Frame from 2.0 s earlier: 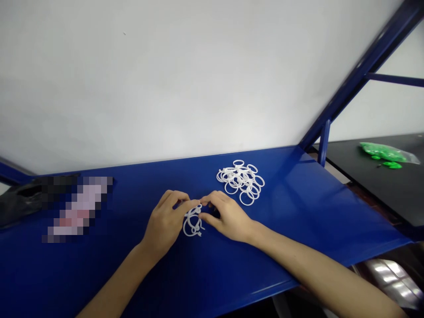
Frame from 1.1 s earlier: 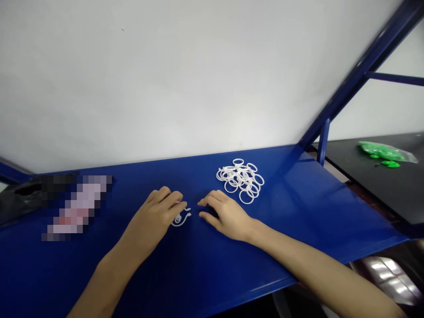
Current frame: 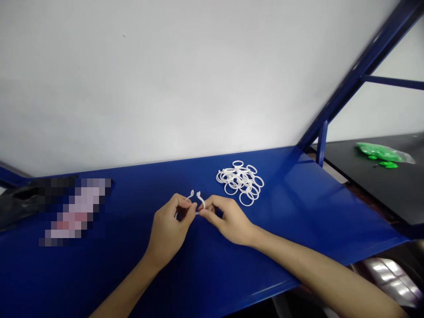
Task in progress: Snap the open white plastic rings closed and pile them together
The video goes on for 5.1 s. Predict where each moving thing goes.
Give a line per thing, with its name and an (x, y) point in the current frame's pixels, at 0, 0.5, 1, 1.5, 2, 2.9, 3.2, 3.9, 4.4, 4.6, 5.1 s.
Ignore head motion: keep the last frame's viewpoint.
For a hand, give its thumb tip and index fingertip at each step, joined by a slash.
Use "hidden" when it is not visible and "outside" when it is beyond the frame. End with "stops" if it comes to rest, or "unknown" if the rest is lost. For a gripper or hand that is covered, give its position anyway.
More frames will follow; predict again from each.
white plastic snap ring: (195, 203) (199, 209) (202, 210) (229, 169) (234, 167) hidden hidden hidden hidden hidden hidden
white plastic snap ring: (191, 227) (191, 227) (191, 227) (191, 227) (184, 216) (189, 217) (192, 213) (201, 205) (199, 203) (199, 208) (202, 211)
white plastic snap ring: hidden hidden hidden (178, 221) (180, 221) (184, 218) (181, 211) hidden hidden hidden hidden
left hand: (194, 203)/(189, 210) (193, 203)/(196, 205) (194, 205)/(198, 208) (176, 206)/(186, 199) (184, 207)/(188, 210) (184, 202)/(190, 203) (180, 199)/(189, 200) (194, 209)/(197, 200) (192, 200)/(193, 199) (194, 202)/(194, 206) (195, 207)/(198, 212)
right hand: (199, 211)/(202, 215) (207, 209)/(200, 210) (210, 213)/(200, 217) (228, 167)/(227, 167) (229, 164)/(229, 167) (204, 220)/(192, 207) (196, 225)/(189, 204) (202, 209)/(200, 208) (206, 205)/(201, 202) (203, 207)/(201, 209) (207, 208)/(202, 210)

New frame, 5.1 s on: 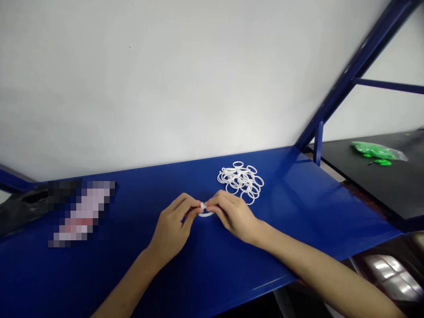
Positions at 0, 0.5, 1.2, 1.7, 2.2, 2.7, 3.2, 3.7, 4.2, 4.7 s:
white plastic snap ring: (205, 209) (239, 181) hidden hidden hidden hidden hidden hidden hidden hidden
white plastic snap ring: hidden (182, 210) (201, 211) (205, 215) (222, 190) (260, 170) (262, 173) stops
left hand: (198, 206)/(201, 211) (182, 205)/(186, 199) (196, 206)/(193, 210) (200, 207)/(195, 217) (201, 208)/(199, 205) (190, 202)/(189, 197) (192, 202)/(190, 194) stops
right hand: (210, 207)/(205, 209) (237, 180)/(238, 183) (206, 214)/(207, 207) (210, 212)/(208, 218) (224, 184)/(219, 184) (256, 167)/(253, 168) (207, 219)/(205, 204) (204, 232)/(201, 215) (204, 231)/(201, 214) (201, 244)/(198, 207)

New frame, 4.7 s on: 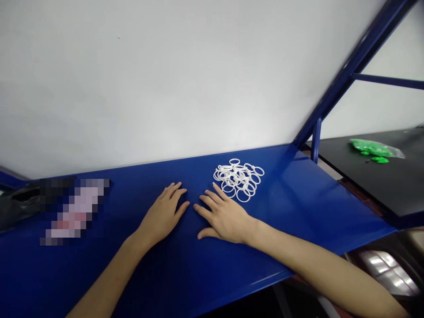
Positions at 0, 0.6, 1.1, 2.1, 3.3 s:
white plastic snap ring: (229, 191) (229, 191) (229, 191) (229, 191) (220, 195)
right hand: (195, 241)/(194, 204) (195, 240)/(193, 205) (212, 206)/(199, 200) (214, 208)/(199, 203) (222, 186)/(222, 188)

